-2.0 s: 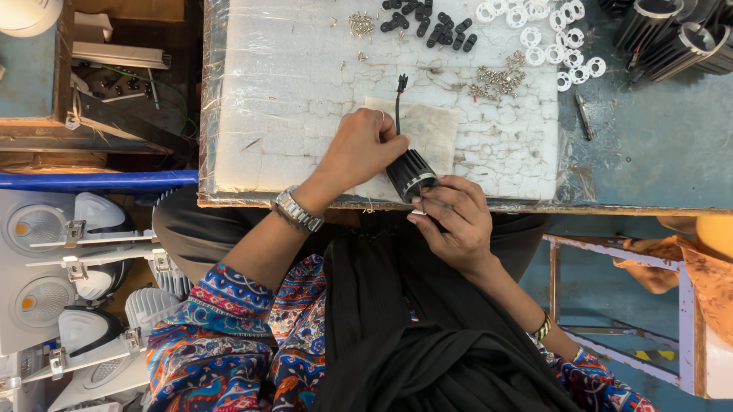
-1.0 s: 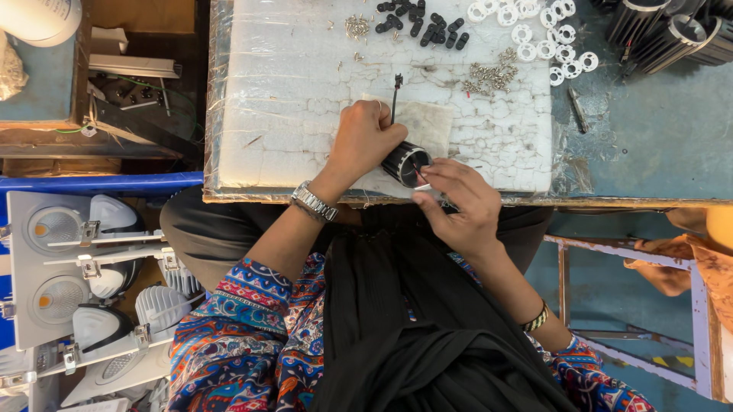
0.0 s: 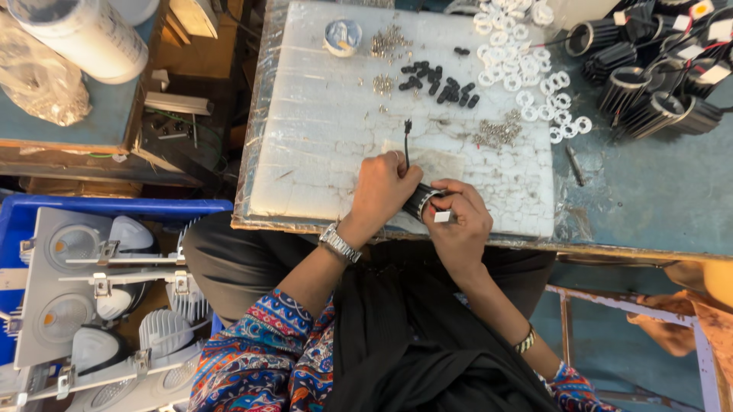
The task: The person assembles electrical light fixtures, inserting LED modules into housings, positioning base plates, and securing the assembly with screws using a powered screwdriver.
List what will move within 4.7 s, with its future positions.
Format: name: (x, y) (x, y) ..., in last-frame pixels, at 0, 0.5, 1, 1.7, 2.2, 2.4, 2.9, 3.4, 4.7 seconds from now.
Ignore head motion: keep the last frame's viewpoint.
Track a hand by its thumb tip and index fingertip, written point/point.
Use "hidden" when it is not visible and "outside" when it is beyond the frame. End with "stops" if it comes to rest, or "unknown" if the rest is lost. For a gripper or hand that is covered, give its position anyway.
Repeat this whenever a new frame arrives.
black finned lamp housing with wired LED chip: (421, 201) (430, 196) (419, 196) (423, 196) (421, 199) (417, 204) (415, 211) (418, 218) (426, 219)
left hand: (417, 164)/(403, 174) (432, 228)/(440, 183) (425, 213)/(430, 169) (428, 219)/(426, 176) (429, 223)/(425, 179) (430, 222)/(422, 187) (430, 192)/(426, 186) (404, 194)/(416, 193) (433, 192)/(430, 203)
right hand: (429, 201)/(436, 201) (430, 197)/(432, 185) (426, 205)/(433, 188) (434, 191)/(442, 180) (434, 189)/(441, 179) (427, 183)/(434, 180) (430, 201)/(440, 173) (441, 205)/(458, 161) (446, 198)/(462, 169)

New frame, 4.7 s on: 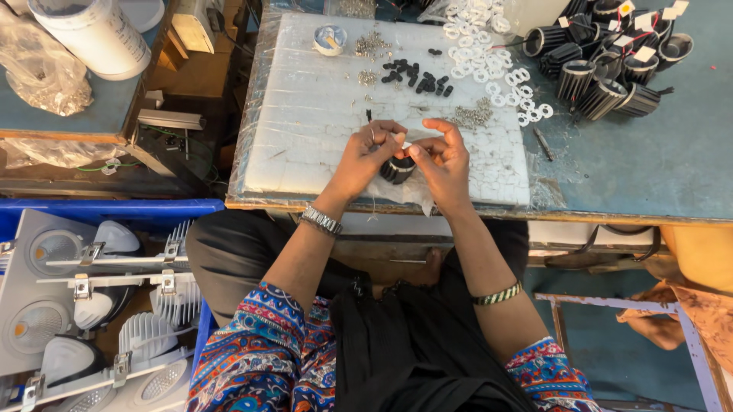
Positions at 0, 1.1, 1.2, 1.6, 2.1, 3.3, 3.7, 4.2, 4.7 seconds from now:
white plastic LED holder ring: hidden hidden hidden hidden hidden hidden (453, 66) (457, 63) (395, 142)
left hand: (401, 141)/(400, 154) (384, 159)/(383, 165) (386, 157)/(384, 163) (392, 165)/(380, 167) (388, 172)/(379, 174) (394, 162)/(394, 157) stops
right hand: (412, 147)/(424, 124) (407, 180)/(409, 161) (407, 175)/(408, 158) (399, 173)/(404, 150) (399, 172)/(402, 164) (459, 75)/(453, 67) (461, 75)/(449, 62) (456, 67)/(463, 58) (396, 141)/(400, 137)

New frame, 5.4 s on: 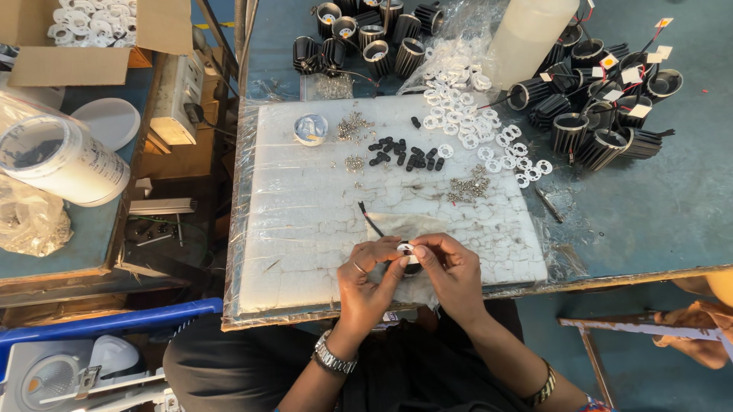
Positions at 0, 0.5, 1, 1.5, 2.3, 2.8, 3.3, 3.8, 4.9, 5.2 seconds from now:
black finned lamp housing with wired LED chip: (409, 263) (406, 260) (403, 259) (404, 258) (402, 262) (406, 263) (407, 272) (407, 269) (392, 275) (393, 279)
white plastic LED holder ring: (405, 248) (405, 244) (406, 243) (408, 241) (405, 247) (409, 249) (409, 262) (404, 260) (388, 257) (391, 260)
left hand: (407, 259)/(402, 253) (399, 252)/(390, 247) (402, 247)/(396, 238) (402, 247)/(397, 237) (398, 248)/(394, 232) (407, 259)/(404, 242) (402, 263)/(405, 268) (399, 261)/(402, 265) (375, 260)/(378, 269) (380, 262)/(386, 267)
right hand: (417, 250)/(413, 245) (418, 242)/(412, 237) (418, 241)/(413, 233) (417, 233)/(412, 225) (415, 259)/(407, 236) (416, 255)/(408, 239) (415, 264)/(405, 252) (410, 269)/(398, 256) (415, 252)/(394, 233) (402, 265)/(390, 247)

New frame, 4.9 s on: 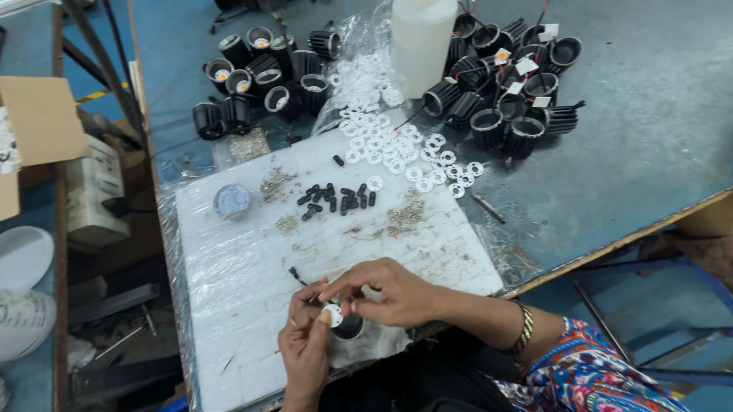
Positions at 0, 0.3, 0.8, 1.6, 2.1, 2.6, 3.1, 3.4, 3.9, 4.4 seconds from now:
black finned lamp housing with wired LED chip: (347, 324) (348, 329) (350, 325) (348, 326) (348, 326) (345, 324) (349, 322) (359, 325) (345, 330) (360, 341)
white plastic LED holder ring: (332, 315) (336, 316) (338, 319) (343, 317) (339, 313) (347, 312) (351, 322) (358, 323) (353, 338) (368, 339)
left hand: (325, 315)/(332, 323) (330, 317)/(338, 319) (333, 325)/(342, 316) (339, 322)/(341, 325) (339, 319)/(342, 321) (362, 340)/(339, 308) (360, 346)/(355, 311) (350, 334)/(361, 315) (342, 334)/(350, 324) (361, 349)/(368, 332)
right hand: (351, 309)/(323, 298) (341, 327)/(326, 309) (344, 326)/(329, 312) (346, 325)/(334, 315) (337, 327)/(330, 308) (348, 312)/(346, 306) (354, 328)/(349, 318) (360, 333)/(353, 325) (364, 343)/(351, 340) (375, 341)/(359, 341)

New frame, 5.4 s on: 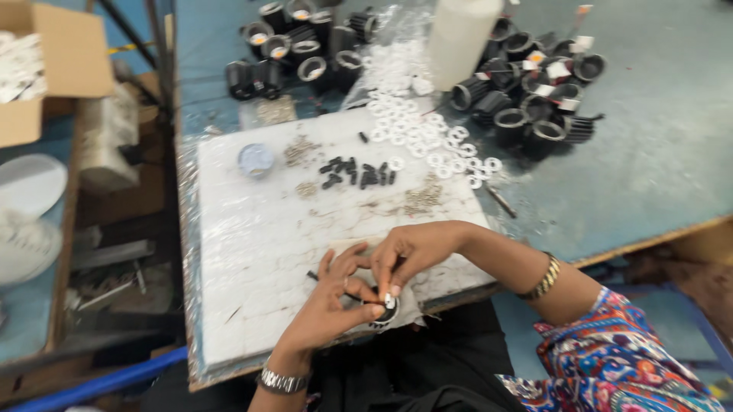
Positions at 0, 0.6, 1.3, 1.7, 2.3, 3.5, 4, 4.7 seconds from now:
right hand: (398, 298)/(384, 298) (395, 287)/(381, 288) (393, 291)/(378, 293) (393, 297)/(381, 300) (389, 297)/(378, 301) (578, 390)/outside (581, 400)/outside (547, 409)/outside

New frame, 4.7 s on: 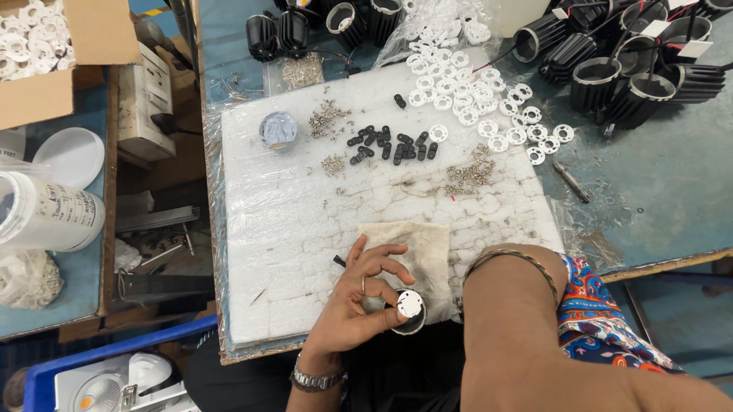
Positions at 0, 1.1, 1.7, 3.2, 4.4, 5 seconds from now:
black finned lamp housing with wired LED chip: (408, 315) (406, 303) hidden (400, 278) (390, 277) (381, 279)
white plastic LED holder ring: (409, 303) (409, 298) hidden (402, 266) (388, 259) (379, 260)
left hand: (412, 320)/(400, 316) (408, 316)/(399, 313) (386, 292)/(387, 279) (394, 279)/(393, 273) (385, 271)/(388, 267) (375, 277)/(379, 275)
right hand: outside outside/(235, 391) (388, 336)/(360, 297) (412, 283)/(396, 271) (392, 272)/(377, 256) (272, 161)/(254, 138)

